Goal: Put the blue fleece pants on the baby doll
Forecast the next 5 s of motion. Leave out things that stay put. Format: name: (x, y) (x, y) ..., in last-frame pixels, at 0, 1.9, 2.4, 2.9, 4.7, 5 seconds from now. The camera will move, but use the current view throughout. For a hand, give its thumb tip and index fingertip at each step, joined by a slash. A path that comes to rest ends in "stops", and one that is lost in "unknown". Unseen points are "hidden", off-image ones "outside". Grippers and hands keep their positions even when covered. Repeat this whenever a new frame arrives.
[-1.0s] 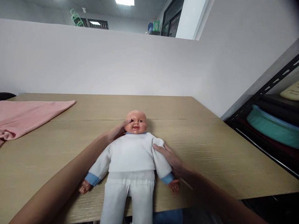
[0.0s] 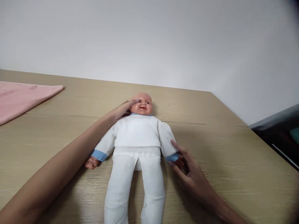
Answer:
baby doll in white outfit: (137, 148) (134, 168) stops
left hand: (140, 99)/(140, 105) outside unknown

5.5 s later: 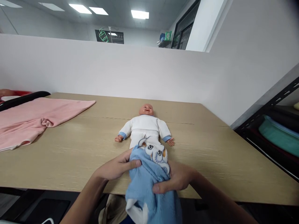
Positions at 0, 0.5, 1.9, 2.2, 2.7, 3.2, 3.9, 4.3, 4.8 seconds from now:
blue fleece pants: (149, 182) (152, 185) (150, 196) (150, 190) (148, 171) (146, 162) (150, 161) (150, 157) (153, 157)
left hand: (142, 162)/(148, 159) (134, 181)/(143, 178) (133, 177)/(132, 175) (133, 178)/(135, 165) (131, 162)/(133, 158) (132, 145)/(134, 146) (152, 149)/(149, 142) (156, 145)/(159, 142) (151, 153)/(162, 141)
right hand: (156, 199)/(136, 170) (157, 181)/(143, 171) (144, 180)/(143, 178) (148, 181)/(141, 167) (145, 168)/(140, 157) (149, 150)/(148, 149) (156, 154)/(156, 149) (162, 145)/(159, 146) (165, 142)/(160, 139)

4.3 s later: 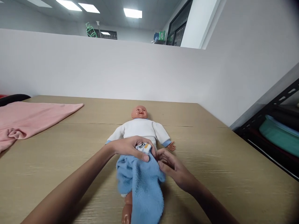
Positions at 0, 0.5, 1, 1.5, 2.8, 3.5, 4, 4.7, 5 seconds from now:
blue fleece pants: (143, 179) (147, 180) (146, 184) (146, 179) (151, 174) (158, 187) (159, 190) (158, 190) (156, 189)
left hand: (150, 163)/(154, 156) (144, 176)/(158, 155) (146, 172)/(154, 162) (148, 167)/(155, 158) (152, 177)/(154, 170) (156, 186)/(157, 174) (155, 188)/(159, 172) (158, 190)/(159, 169) (156, 187)/(159, 168)
right hand: (158, 161)/(155, 161) (162, 158)/(156, 152) (160, 174)/(155, 158) (163, 187)/(154, 180) (157, 187)/(159, 160) (167, 196)/(165, 185) (171, 203)/(169, 188) (171, 189)/(170, 174) (166, 196)/(168, 173)

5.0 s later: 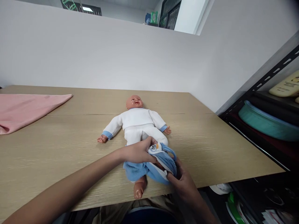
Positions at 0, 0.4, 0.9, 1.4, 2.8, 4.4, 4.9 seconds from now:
blue fleece pants: (155, 166) (151, 159) (150, 158) (147, 149) (142, 139) (142, 139) (141, 137)
left hand: (155, 163)/(157, 149) (152, 161)/(156, 151) (162, 156)/(152, 145) (135, 148)/(129, 144) (126, 125)/(126, 128) (127, 124)/(130, 127) (122, 123)/(124, 123)
right hand: (164, 171)/(164, 153) (165, 165)/(168, 152) (164, 157)/(160, 145) (155, 125)/(155, 129) (156, 124)/(154, 125) (153, 122)/(151, 125) (155, 121)/(153, 120)

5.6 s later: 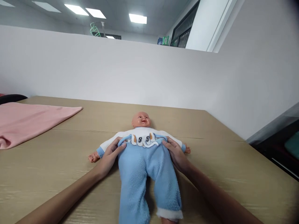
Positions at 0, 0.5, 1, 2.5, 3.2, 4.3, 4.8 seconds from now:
baby doll in white outfit: (143, 134) (143, 134) hidden (138, 142) (143, 141) (143, 141) (147, 142)
left hand: (127, 142)/(129, 143) (122, 141)/(123, 144) (119, 143)/(119, 145) (111, 135)/(112, 138) (122, 130)/(121, 132) (133, 129)/(132, 130) (123, 146)/(128, 135)
right hand: (162, 140)/(158, 138) (156, 131)/(154, 127) unknown

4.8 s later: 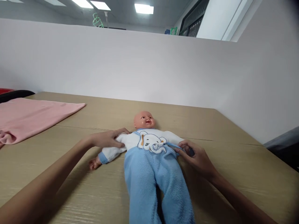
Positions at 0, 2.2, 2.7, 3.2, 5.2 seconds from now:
baby doll in white outfit: (149, 144) (152, 151) (152, 149) stops
left hand: (124, 147)/(130, 136) (169, 131)/(167, 132) (162, 127)/(165, 127) (162, 130)/(167, 129) (134, 157)/(131, 154)
right hand: (176, 149)/(178, 149) (173, 136)/(173, 142) unknown

